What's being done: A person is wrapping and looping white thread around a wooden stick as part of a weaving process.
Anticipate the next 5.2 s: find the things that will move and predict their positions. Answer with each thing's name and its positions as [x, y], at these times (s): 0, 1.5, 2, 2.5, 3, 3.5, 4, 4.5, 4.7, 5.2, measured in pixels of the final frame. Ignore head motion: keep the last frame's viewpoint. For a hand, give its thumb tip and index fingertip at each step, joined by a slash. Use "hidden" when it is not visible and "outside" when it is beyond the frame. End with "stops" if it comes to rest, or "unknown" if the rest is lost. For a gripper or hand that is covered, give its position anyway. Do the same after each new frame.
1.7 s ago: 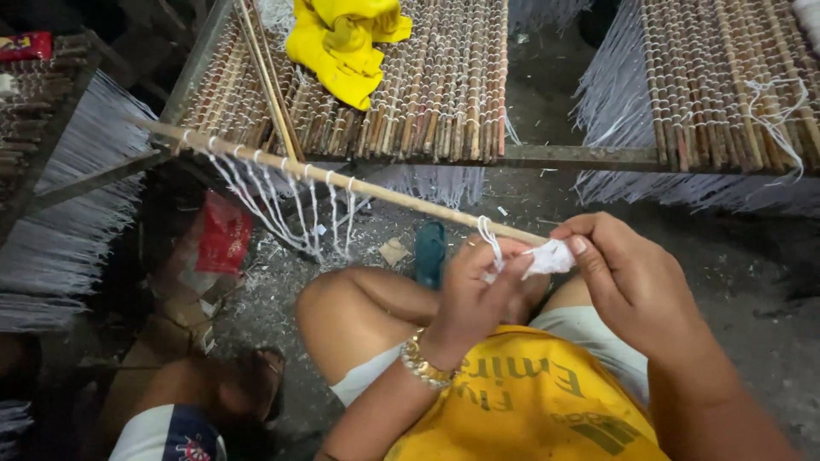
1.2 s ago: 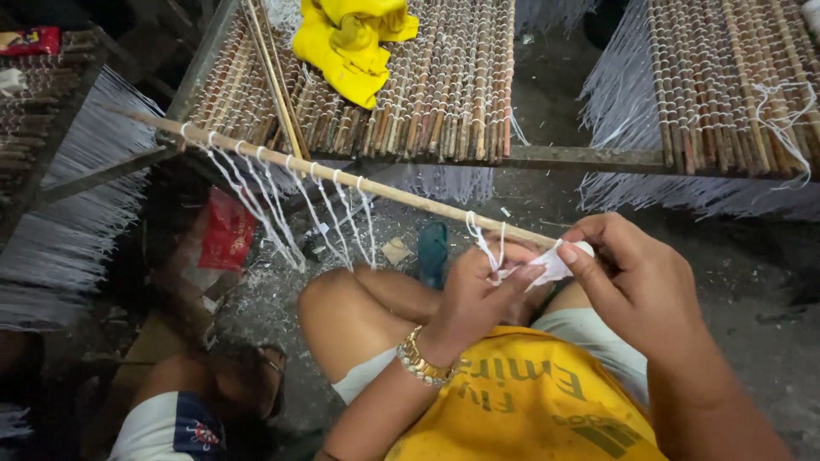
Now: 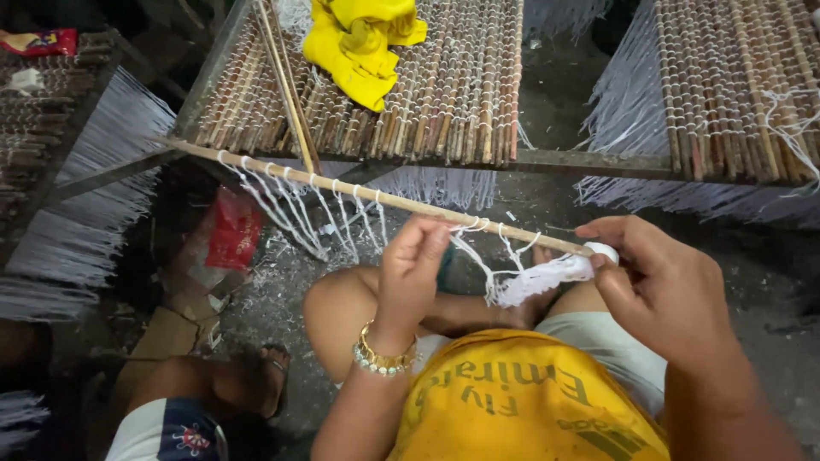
wooden stick with hanging white threads: [372, 195] [453, 112] [376, 184] [334, 185] [325, 176] [316, 142] [319, 139] [326, 160] [320, 147] [359, 146]
bundle of white thread: [553, 273] [594, 228] [560, 265] [562, 265] [563, 266] [556, 262] [562, 263] [554, 271] [549, 274] [547, 246]
left hand: [444, 234]/[454, 235] [444, 260]/[446, 258] [525, 240]/[539, 215] [526, 256]/[532, 256] [539, 256]/[550, 234] [503, 237]/[519, 234] [514, 235]/[522, 229] [465, 223]/[483, 229] [473, 215]/[485, 237] [437, 191]/[440, 206]
right hand: [603, 267]/[590, 237] [659, 162]/[663, 151] [621, 239]/[596, 222] [592, 256]/[580, 240] [578, 257]/[582, 246] [600, 243]/[589, 234] [605, 241]/[589, 227] [593, 246]/[590, 235] [585, 245]/[581, 233] [598, 233]/[600, 216]

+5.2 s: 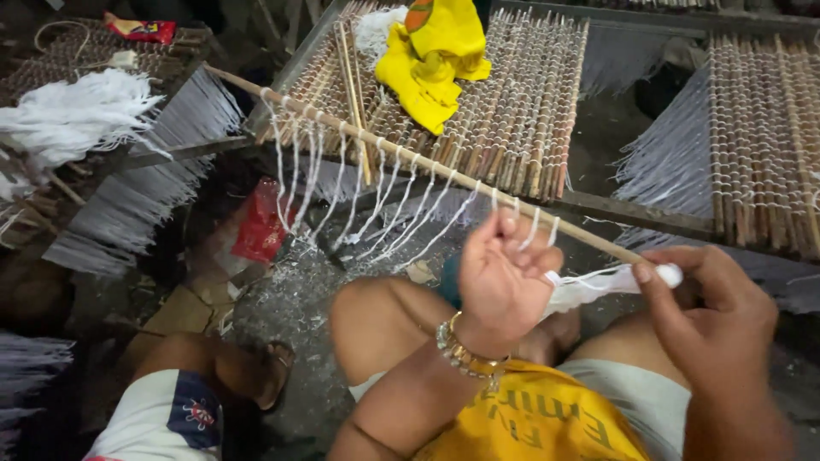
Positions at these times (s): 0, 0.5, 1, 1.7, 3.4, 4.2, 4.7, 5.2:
wooden stick with hanging white threads: [429, 164] [491, 100] [415, 162] [412, 162] [346, 184] [412, 175] [416, 181] [414, 158]
bundle of white thread: [596, 284] [660, 270] [614, 283] [617, 286] [657, 354] stops
left hand: [501, 214]/[503, 228] [462, 289]/[471, 298] [600, 267]/[603, 269] [602, 281]/[589, 274] [479, 232]/[495, 229] [617, 289]/[625, 287] [580, 277]/[593, 276] [570, 259]/[572, 283]
right hand: [648, 280]/[653, 264] [728, 211]/[746, 199] [650, 272]/[649, 249] [650, 271]/[644, 254] outside [654, 300]/[641, 279] [645, 283]/[660, 277] [664, 295]/[649, 275]

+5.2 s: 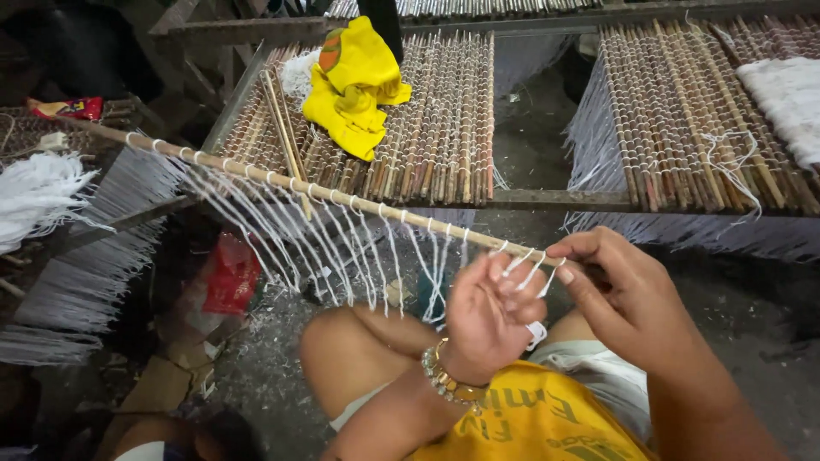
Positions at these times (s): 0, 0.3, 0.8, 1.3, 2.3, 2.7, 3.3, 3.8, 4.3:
wooden stick with hanging white threads: [320, 192] [399, 161] outside [664, 2] [601, 91] [587, 74] [664, 121] stops
reddish-brown wooden stick: [291, 138] [291, 138] [291, 138] [291, 138] [291, 138] [291, 138] [291, 138] [280, 102] [695, 287]
left hand: [486, 258]/[489, 281] [492, 254]/[501, 283] [460, 315]/[470, 322] [462, 317]/[471, 318] [473, 311]/[481, 310] [473, 317]/[479, 315] [402, 253]/[415, 266] [332, 207]/[336, 200] [539, 318]/[542, 289]
right hand: [569, 275]/[554, 260] [610, 252]/[587, 231] [774, 6]/outside [780, 21]/[783, 15] [619, 171]/[630, 158] [633, 176]/[635, 164] [597, 225]/[597, 203] [589, 255]/[586, 236] [615, 306]/[603, 304]

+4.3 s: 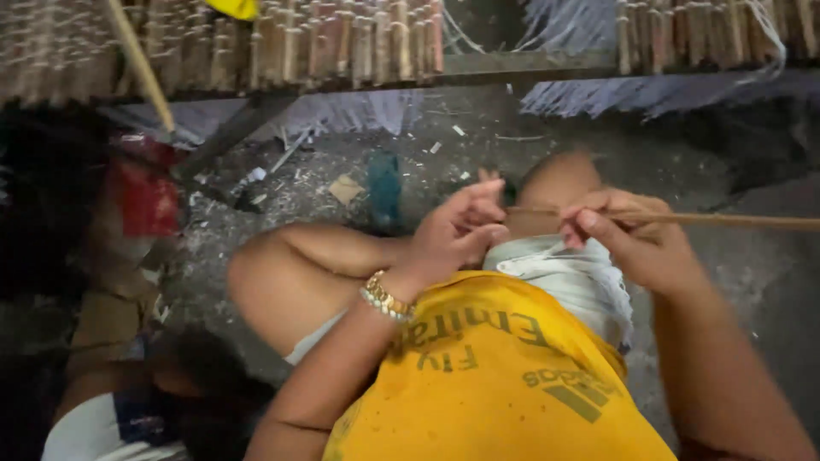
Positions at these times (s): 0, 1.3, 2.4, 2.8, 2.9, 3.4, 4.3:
reddish-brown wooden stick: [692, 219] [712, 308] [701, 321] [606, 231] [576, 185] [315, 202] [347, 206]
bundle of white thread: [587, 268] [539, 244] [495, 213] [461, 214] [399, 204] [292, 237] [490, 228]
left hand: [493, 236]/[497, 199] [515, 245]/[515, 220] [488, 209]/[474, 194] [408, 199]/[406, 176] [310, 182]/[310, 163] [215, 201]/[214, 186] [483, 240]/[488, 220]
right hand: [582, 223]/[568, 220] [564, 264]/[552, 254] [545, 242]/[543, 224] [560, 213]/[542, 197] [608, 187]/[596, 173] [562, 225]/[558, 215] [538, 212]/[524, 188]

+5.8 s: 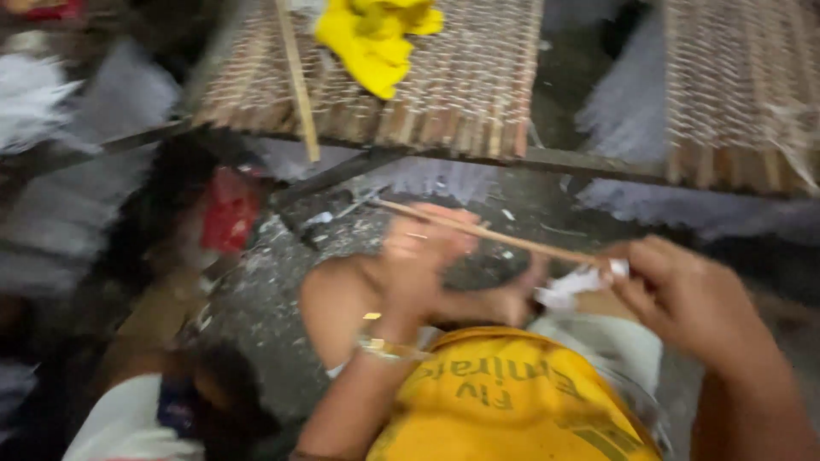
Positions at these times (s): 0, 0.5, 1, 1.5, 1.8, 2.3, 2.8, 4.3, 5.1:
reddish-brown wooden stick: [564, 254] [523, 243] [504, 242] [511, 241] [514, 226] [511, 240] [503, 236] [525, 232] [555, 210]
bundle of white thread: [577, 283] [558, 281] [555, 274] [558, 274] [554, 275] [553, 272] [542, 277] [547, 276] [589, 267]
left hand: [447, 229]/[446, 216] [541, 280]/[552, 272] [518, 268]/[536, 265] [521, 272]/[533, 267] [532, 271]/[535, 255] [522, 269]/[528, 252] [523, 272]/[536, 269] [474, 232]/[483, 243] [386, 195]/[393, 203]
right hand: [619, 282]/[609, 263] [599, 269]/[588, 260] [568, 279]/[581, 267] [576, 271]/[579, 260] [581, 270]/[581, 257] [580, 262]/[573, 251] [579, 266]/[572, 253] [587, 262]/[589, 243] [629, 241]/[636, 235]

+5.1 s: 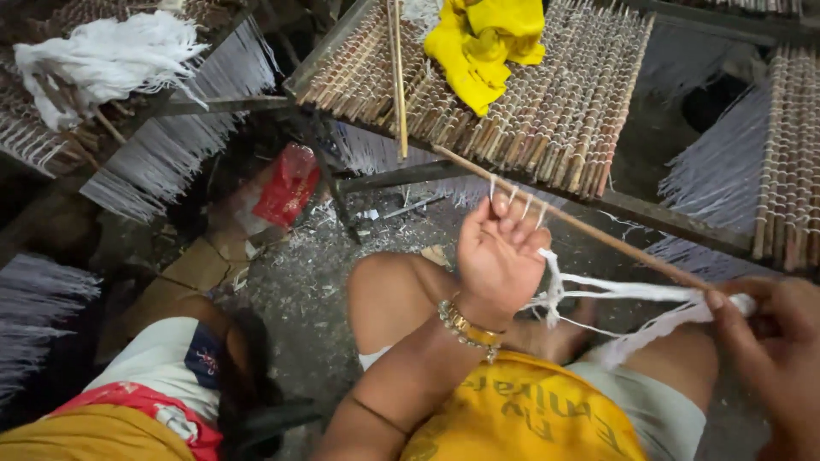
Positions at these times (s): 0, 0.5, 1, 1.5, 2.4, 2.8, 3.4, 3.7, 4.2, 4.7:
reddish-brown wooden stick: [641, 255] [690, 233] [744, 209] [632, 255] [614, 249] [625, 261] [602, 248] [610, 252] stops
bundle of white thread: [666, 320] [696, 310] [725, 300] [660, 296] [658, 296] [637, 310] [639, 294] [620, 310] [635, 300] [665, 304]
left hand: [487, 202]/[493, 210] [466, 196]/[477, 218] [561, 264]/[565, 263] [630, 290]/[638, 288] [633, 301]/[632, 283] [586, 262]/[595, 267] [623, 290]/[630, 280] [571, 258]/[577, 237] [604, 275]/[607, 253] [649, 313]/[642, 299]

